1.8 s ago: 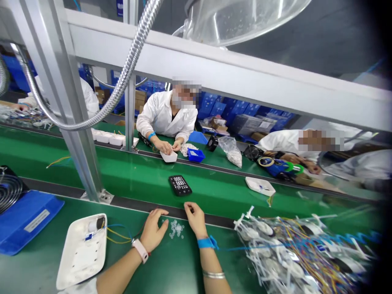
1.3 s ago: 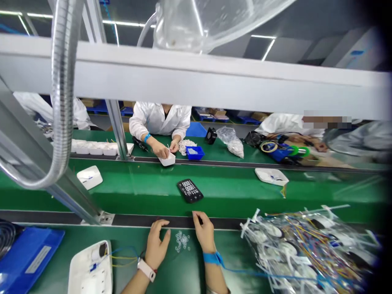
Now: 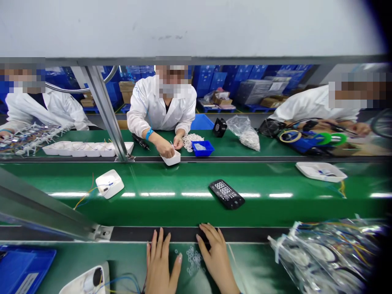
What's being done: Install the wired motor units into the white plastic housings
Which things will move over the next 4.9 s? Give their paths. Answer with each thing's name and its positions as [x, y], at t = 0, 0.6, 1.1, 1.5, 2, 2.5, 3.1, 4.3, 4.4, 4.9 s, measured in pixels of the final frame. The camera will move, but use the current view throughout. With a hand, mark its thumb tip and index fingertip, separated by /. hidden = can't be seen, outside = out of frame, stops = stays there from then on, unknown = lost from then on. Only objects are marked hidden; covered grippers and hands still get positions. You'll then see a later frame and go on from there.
left hand: [175, 253]/[170, 233] [175, 255]/[171, 236] [175, 256]/[172, 236] [175, 256]/[172, 237] [175, 257]/[173, 238] [175, 258]/[173, 238] [177, 257]/[171, 240] [156, 264]/[157, 251] stops
right hand: [199, 235]/[197, 226] [198, 236]/[197, 226] [198, 236]/[197, 226] [198, 236]/[198, 226] [198, 236]/[198, 226] [198, 236]/[198, 226] [198, 221]/[196, 217] [194, 225]/[191, 224] stops

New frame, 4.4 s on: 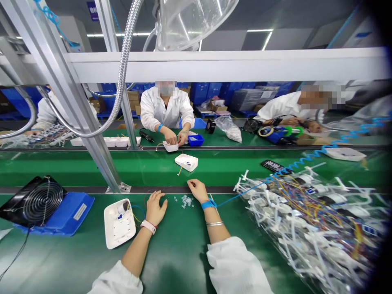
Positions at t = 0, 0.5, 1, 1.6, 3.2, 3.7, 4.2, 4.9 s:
white plastic housing with wired motor: [119, 223] [119, 223] [119, 223] [123, 218] hidden [166, 142] stops
left hand: [165, 200]/[165, 195] [165, 200]/[165, 195] [164, 200]/[165, 194] [108, 224]/[108, 217] unknown

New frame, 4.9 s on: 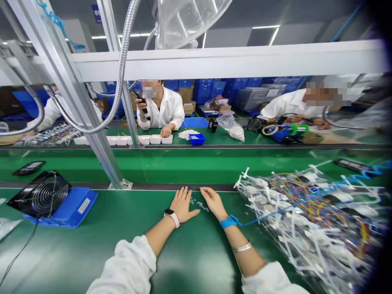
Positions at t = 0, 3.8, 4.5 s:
wired motor unit with tubing: hidden [219, 221] [138, 229]
left hand: [200, 212]/[191, 191] [193, 210]/[197, 193] [150, 206]/[155, 200]
right hand: [202, 191]/[200, 190] [226, 206]/[225, 196] [201, 202]/[202, 203]

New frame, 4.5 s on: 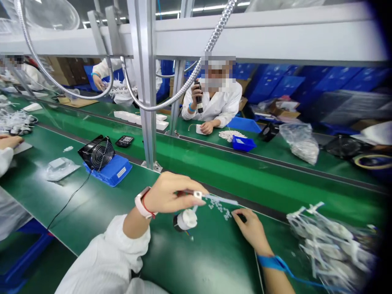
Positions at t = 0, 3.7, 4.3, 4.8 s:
wired motor unit with tubing: [186, 220] [204, 198] [203, 198] [207, 203]
left hand: [206, 204]/[207, 198] [203, 185]/[209, 179] [209, 186]/[211, 182] [216, 195]/[219, 189]
right hand: [233, 213]/[233, 215] [286, 263]/[280, 263] [276, 254]/[274, 259] [249, 216]/[245, 219]

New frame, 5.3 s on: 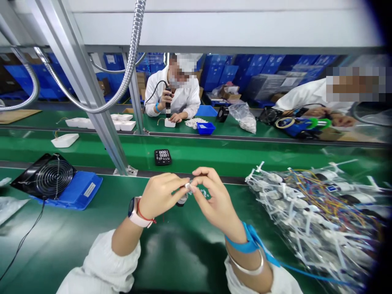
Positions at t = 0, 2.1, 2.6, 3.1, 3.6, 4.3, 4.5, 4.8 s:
wired motor unit with tubing: [182, 198] hidden hidden [159, 188] [165, 202] [157, 199] stops

